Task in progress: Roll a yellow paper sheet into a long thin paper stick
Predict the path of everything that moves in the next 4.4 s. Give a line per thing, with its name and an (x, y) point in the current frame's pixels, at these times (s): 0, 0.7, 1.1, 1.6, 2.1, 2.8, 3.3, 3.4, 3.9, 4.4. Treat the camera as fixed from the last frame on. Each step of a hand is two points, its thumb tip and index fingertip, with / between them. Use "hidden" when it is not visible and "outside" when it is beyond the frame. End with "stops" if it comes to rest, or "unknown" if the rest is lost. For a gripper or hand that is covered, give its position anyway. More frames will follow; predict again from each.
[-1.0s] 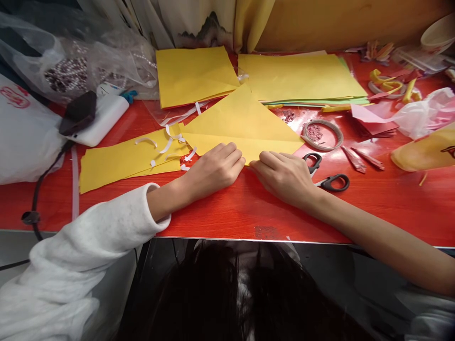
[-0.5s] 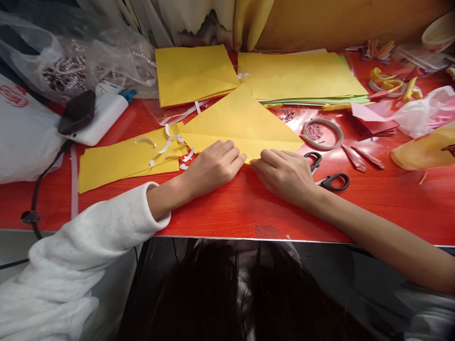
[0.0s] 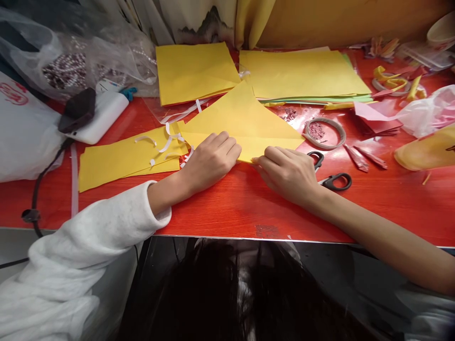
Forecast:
left hand: (237, 156)/(230, 157) (239, 159)/(229, 162) (236, 156)/(232, 160) (237, 156)/(231, 162) (239, 156)/(234, 159) (239, 156)/(232, 160) (241, 155)/(235, 155) (241, 155)/(234, 156) (239, 153)/(233, 156) (242, 154)/(238, 153)
right hand: (263, 160)/(262, 167) (261, 161)/(260, 165) (260, 161)/(259, 165) (259, 160)/(252, 157) (260, 157)/(256, 162) (262, 156)/(260, 164) (260, 157)/(256, 158) (259, 157)/(252, 153) (263, 155)/(258, 156) (261, 157)/(256, 155)

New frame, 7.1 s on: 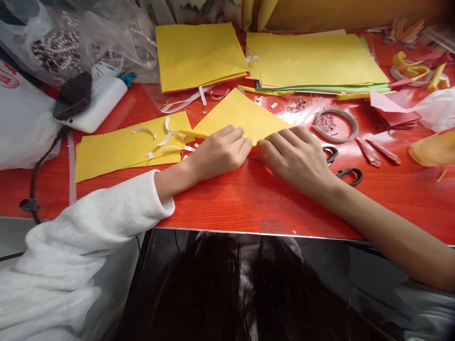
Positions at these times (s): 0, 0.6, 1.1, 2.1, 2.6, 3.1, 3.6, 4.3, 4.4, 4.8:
yellow paper sheet: (240, 119) (241, 120) (239, 122) (237, 123) (238, 124) (243, 125) (248, 136) (240, 130) (242, 130) (238, 132)
left hand: (247, 145)/(240, 147) (250, 144)/(245, 150) (250, 145)/(246, 148) (251, 144)/(248, 148) (253, 145)/(248, 148) (252, 152)/(248, 145) (243, 141)/(234, 141) (259, 141)/(252, 125) (261, 151)/(259, 150) (254, 191)/(247, 179)
right hand: (269, 148)/(265, 152) (269, 147)/(265, 152) (271, 145)/(267, 153) (269, 146)/(263, 150) (270, 145)/(268, 155) (263, 152)/(258, 144) (252, 183)/(244, 180) (251, 208)/(240, 183) (259, 200)/(251, 173) (279, 184)/(271, 166)

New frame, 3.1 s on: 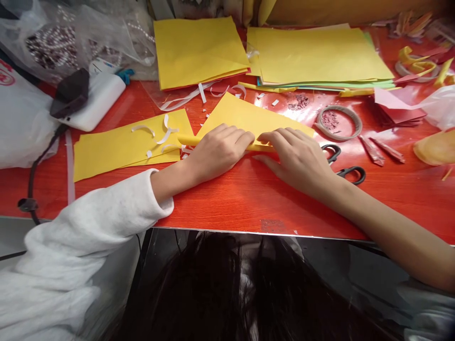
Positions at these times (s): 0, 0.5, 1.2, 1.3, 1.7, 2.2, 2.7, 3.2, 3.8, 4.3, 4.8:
yellow paper sheet: (243, 123) (248, 134) (241, 128) (243, 127) (238, 130) (242, 124) (250, 123) stops
left hand: (253, 151)/(248, 143) (243, 140)/(234, 139) (259, 139)/(253, 123) (261, 150)/(259, 148) (254, 190)/(248, 178) (256, 180)/(249, 172) (253, 176)/(244, 174) (251, 176)/(241, 178) (250, 177)/(240, 180) (248, 171)/(243, 171) (247, 166)/(242, 168)
right hand: (264, 150)/(259, 143) (253, 182)/(245, 179) (251, 208)/(241, 182) (259, 200)/(251, 172) (280, 183)/(272, 164) (257, 174)/(254, 174) (262, 176)/(263, 182) (264, 173)/(265, 182) (259, 183)/(258, 182) (262, 177)/(258, 179) (263, 174)/(260, 175)

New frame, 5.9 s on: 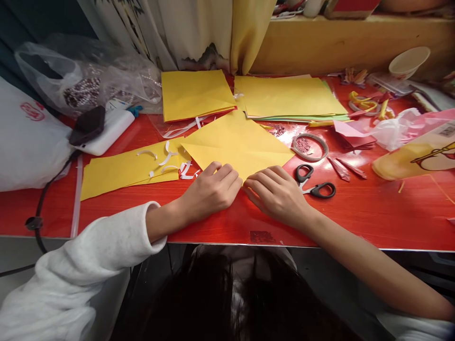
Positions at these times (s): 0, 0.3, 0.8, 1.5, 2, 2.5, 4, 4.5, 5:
yellow paper sheet: (237, 147) (237, 147) (238, 147) (231, 150) (227, 152) (224, 150) (214, 158) stops
right hand: (248, 188)/(249, 189) (248, 187)/(248, 188) (251, 185)/(248, 186) (251, 185)/(252, 190) (251, 185)/(249, 187) (248, 185)/(248, 184) (253, 181)/(249, 178) (253, 181)/(250, 177) (253, 181)/(254, 186)

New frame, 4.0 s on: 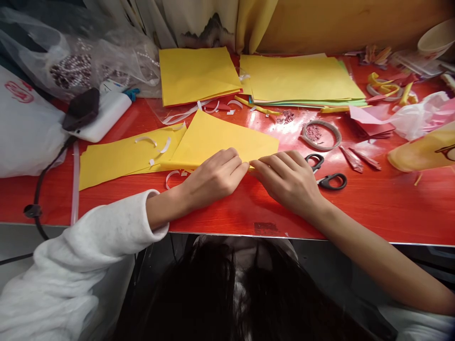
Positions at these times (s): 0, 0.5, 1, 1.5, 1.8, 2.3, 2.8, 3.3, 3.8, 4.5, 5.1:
yellow paper sheet: (218, 145) (215, 146) (216, 147) (215, 148) (218, 147) (220, 146) (216, 148) (219, 147) (217, 149) (219, 155) (222, 158)
right hand: (259, 171)/(255, 167) (258, 170)/(255, 167) (259, 170)/(259, 176) (258, 171)/(262, 178) (262, 170)/(262, 179) (261, 170)/(261, 173) (257, 171)/(257, 167) stops

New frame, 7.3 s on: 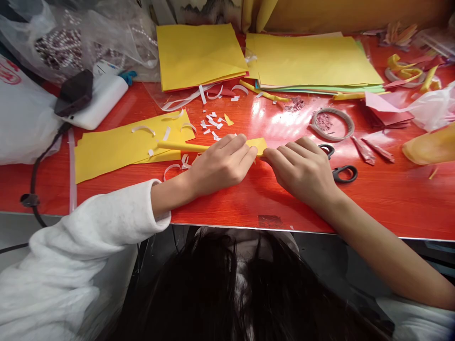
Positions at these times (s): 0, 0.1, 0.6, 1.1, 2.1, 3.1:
left hand: (249, 157)/(251, 149) (250, 157)/(252, 148) (248, 154)/(248, 150) (249, 155)/(251, 150) (253, 155)/(247, 151) (254, 163)/(238, 160)
right hand: (266, 157)/(271, 162) (265, 156)/(273, 163) (265, 158)/(272, 164) (263, 161)/(272, 165) (268, 157)/(271, 160) (263, 166)/(266, 163)

